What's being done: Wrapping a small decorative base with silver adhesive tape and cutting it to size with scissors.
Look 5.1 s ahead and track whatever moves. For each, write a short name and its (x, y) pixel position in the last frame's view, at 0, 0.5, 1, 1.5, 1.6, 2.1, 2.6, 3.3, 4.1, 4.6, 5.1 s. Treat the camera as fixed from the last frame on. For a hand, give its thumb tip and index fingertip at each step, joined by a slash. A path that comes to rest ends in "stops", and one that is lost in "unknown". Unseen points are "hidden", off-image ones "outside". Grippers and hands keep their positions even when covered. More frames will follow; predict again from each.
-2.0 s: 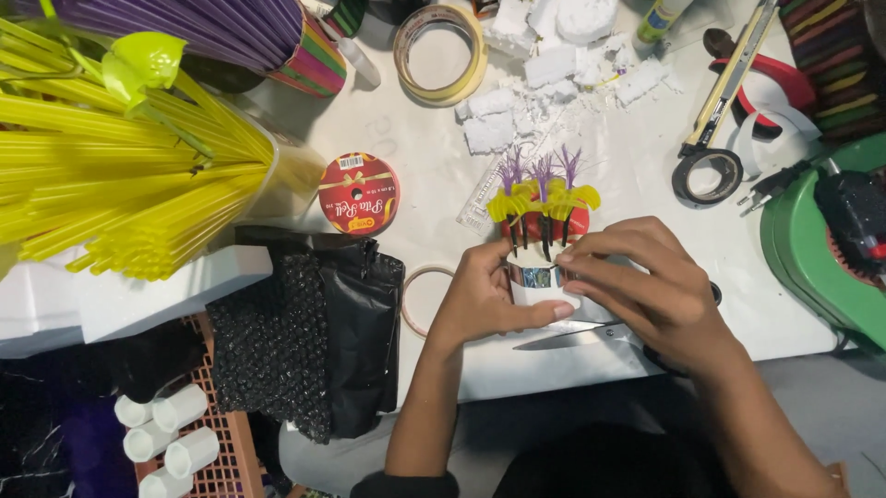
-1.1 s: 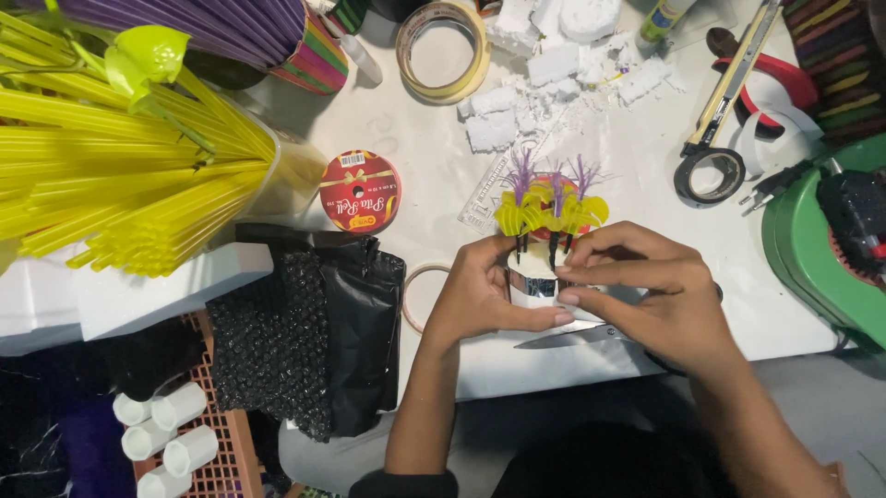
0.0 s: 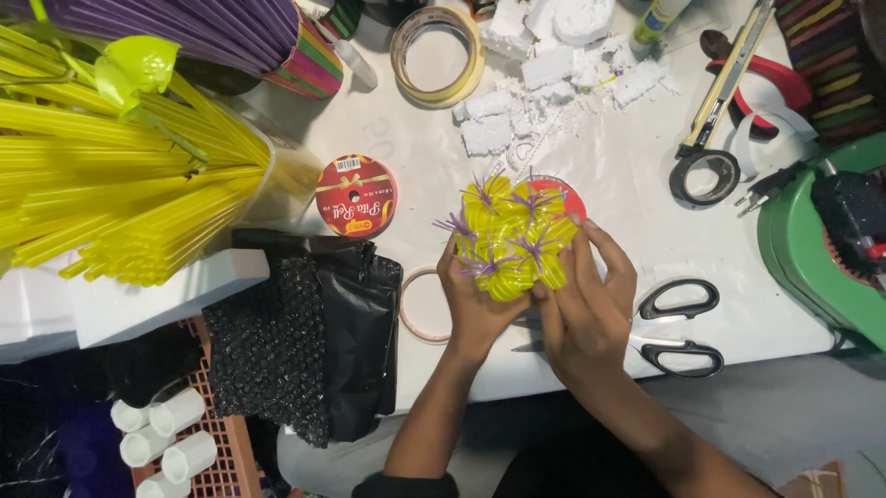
small pot with yellow and purple straw flowers: (515, 242) (509, 229) (501, 228) (516, 234) (535, 242) (576, 197) (560, 221) (548, 225) (539, 221) (543, 221) (520, 192)
left hand: (534, 281)/(506, 243) (530, 248)/(488, 218) (536, 255)/(480, 219) (549, 277)/(507, 222) (554, 281)/(508, 217) (547, 256)/(536, 210) (550, 284)/(535, 226) (549, 289)/(531, 241) (539, 283)/(521, 225) (541, 282)/(521, 235) (536, 246)/(503, 210)
right hand: (537, 277)/(557, 244) (516, 284)/(549, 228) (522, 280)/(546, 227) (519, 279)/(551, 216) (521, 280)/(548, 225) (560, 257)/(577, 225) (561, 277)/(559, 236) (602, 257)/(588, 223) (585, 252)/(578, 224) (591, 239)/(583, 216) (593, 227)/(563, 194)

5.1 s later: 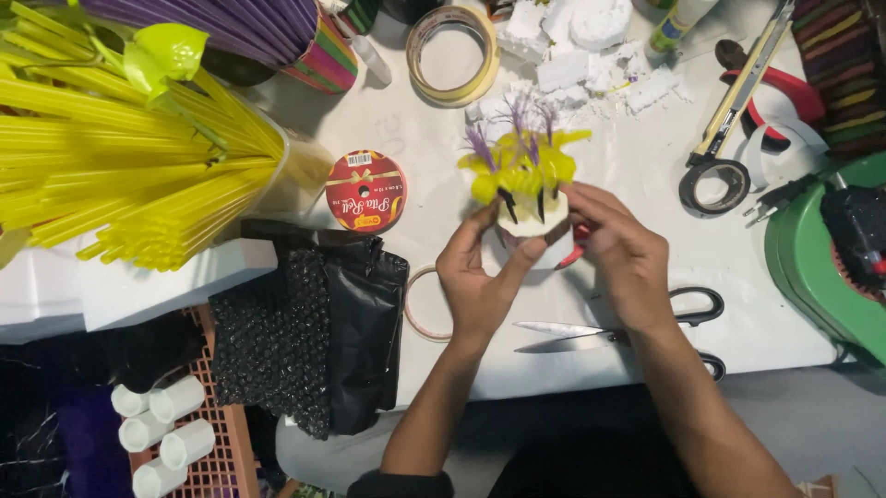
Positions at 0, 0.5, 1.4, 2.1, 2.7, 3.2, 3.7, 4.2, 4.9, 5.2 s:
small pot with yellow and purple straw flowers: (530, 194) (565, 187) (555, 184) (673, 176) (637, 153) (618, 168) stops
red spool of silver tape: (570, 249) (570, 249) (570, 249) (570, 249) (544, 237) (540, 258) (559, 264) (532, 244) (483, 199) (471, 208)
left hand: (543, 248)/(512, 211) (537, 257)/(521, 201) (541, 256)/(508, 197) (531, 225)/(508, 200) (569, 267)/(532, 186) (561, 273)/(549, 228) (579, 265)/(592, 275) (538, 253)/(562, 242) (566, 236)/(559, 190) (605, 214)/(596, 161)
right hand: (601, 231)/(571, 197) (606, 213)/(581, 180) (552, 260)/(583, 183) (634, 236)/(673, 186) (611, 203)/(638, 161) (640, 248)/(674, 197) (601, 275)/(612, 260) (619, 235)/(628, 227) (625, 233)/(626, 226) (631, 243)/(632, 239)

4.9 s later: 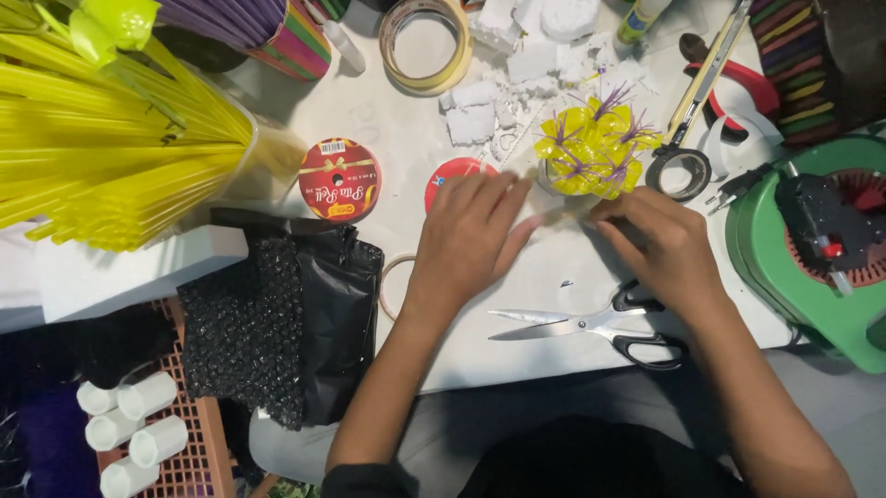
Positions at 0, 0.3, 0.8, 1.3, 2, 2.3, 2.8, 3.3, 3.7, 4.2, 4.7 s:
small pot with yellow and purple straw flowers: (588, 155) (588, 163) (481, 174) (503, 153) (489, 162) (497, 161) (476, 170) (481, 171) (487, 169) (490, 164) (496, 171)
left hand: (538, 224)/(531, 178) (577, 203)/(568, 150) (535, 230)/(532, 166) (527, 251)/(531, 154) (529, 227)/(534, 196) (522, 232)/(523, 170) (510, 224)/(504, 172) (509, 202)/(509, 137) (531, 220)/(512, 142) (531, 214)/(514, 139) (529, 216)/(516, 155)
right hand: (596, 221)/(596, 214) (601, 231)/(602, 226) (586, 271)/(573, 262) (561, 206)/(568, 209) (529, 182)/(526, 177) (533, 180)/(527, 176) (559, 215)/(549, 206) (535, 189)/(527, 181) (545, 170)/(537, 166) (549, 167)/(543, 160) (544, 164)/(537, 154)

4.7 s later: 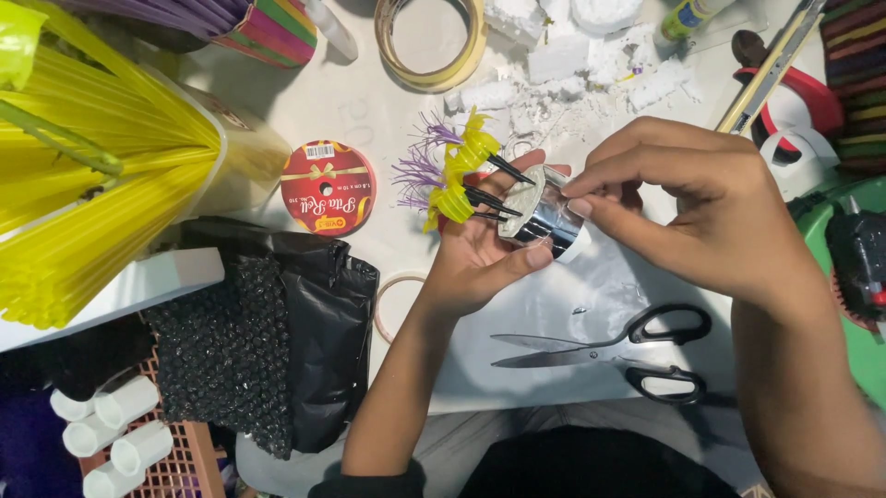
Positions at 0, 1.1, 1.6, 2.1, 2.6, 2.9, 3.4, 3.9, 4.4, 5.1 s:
small pot with yellow and purple straw flowers: (509, 198) (513, 195) (517, 200) (516, 204) (518, 204) (518, 206) (522, 206) stops
left hand: (545, 250)/(531, 173) (547, 255)/(536, 161) (550, 251)/(538, 169) (550, 261)/(535, 176) (551, 264)/(541, 171) (553, 263)/(545, 170) (554, 264)/(547, 170) stops
right hand: (571, 205)/(564, 193) (583, 211)/(576, 200) (581, 203)/(573, 194) (582, 211)/(574, 203) (586, 217)/(575, 205) (586, 218)/(575, 206) (587, 218)/(580, 208) (591, 218)/(583, 207) (594, 222)/(584, 210) (597, 221)/(587, 194)

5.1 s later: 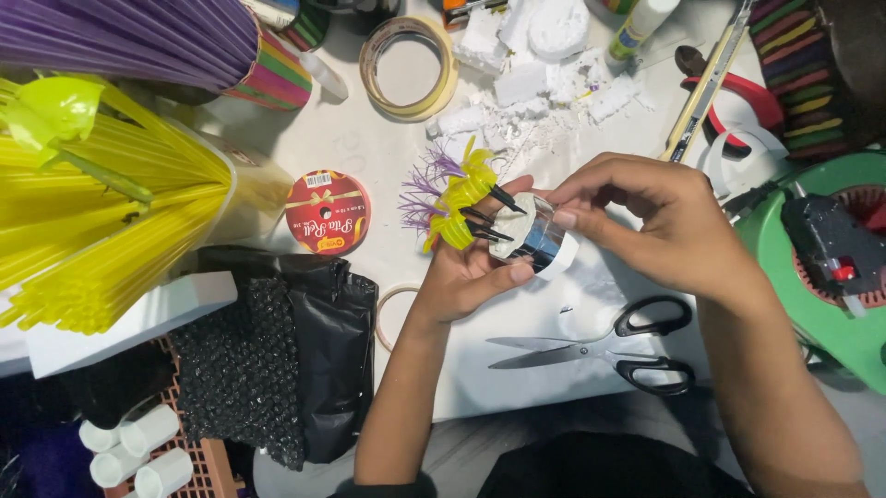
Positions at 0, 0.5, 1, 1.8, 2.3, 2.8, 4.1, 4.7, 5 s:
small pot with yellow and purple straw flowers: (498, 220) (499, 219) (497, 220) (496, 220) (497, 220) (496, 219) (493, 250) (498, 254) (500, 257)
left hand: (531, 270)/(521, 186) (529, 272)/(521, 185) (531, 277)/(525, 186) (533, 279)/(527, 188) (533, 278)/(527, 187) (528, 277)/(523, 187) (530, 300)/(531, 203) (528, 311)/(538, 214) (531, 316)/(543, 217)
right hand: (559, 220)/(548, 198) (560, 222)/(553, 205) (563, 224)/(554, 206) (566, 226)/(557, 209) (566, 223)/(557, 207) (562, 223)/(556, 206) (564, 258)/(565, 222) (565, 264)/(572, 232) (567, 264)/(572, 230)

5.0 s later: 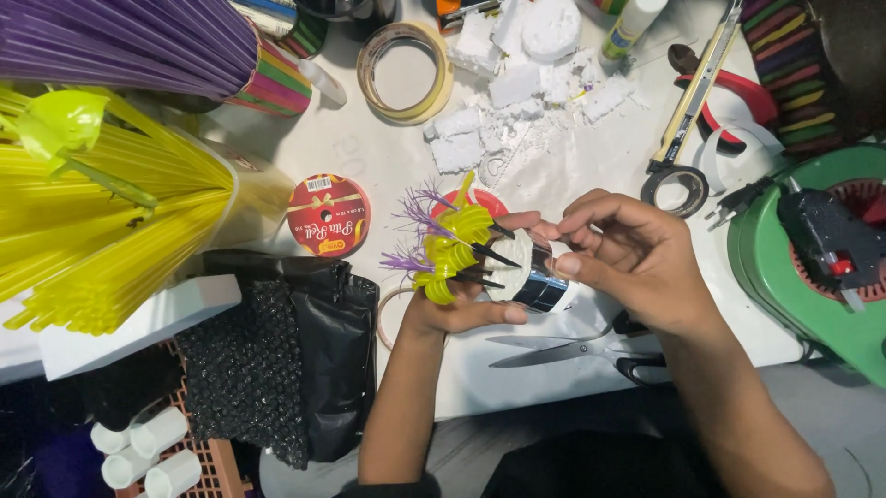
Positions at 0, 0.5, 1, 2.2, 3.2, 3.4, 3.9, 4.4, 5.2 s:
small pot with yellow and purple straw flowers: (493, 259) (493, 265) (495, 259) (490, 255) (483, 273) (483, 273) (501, 234) (496, 247) (480, 300)
left hand: (524, 316)/(535, 219) (529, 316)/(536, 222) (531, 312)/(538, 219) (529, 305)/(535, 214) (525, 320)/(543, 238) (525, 320)/(546, 239) (529, 290)/(526, 202) (530, 302)/(510, 243) (515, 358)/(513, 286)
right hand: (559, 265)/(562, 231) (559, 268)/(567, 252) (561, 261)/(567, 250) (565, 253)/(566, 246) (557, 280)/(559, 267) (557, 282)/(559, 271) (567, 247)/(569, 240) (564, 261)/(564, 251) (539, 322)/(539, 313)

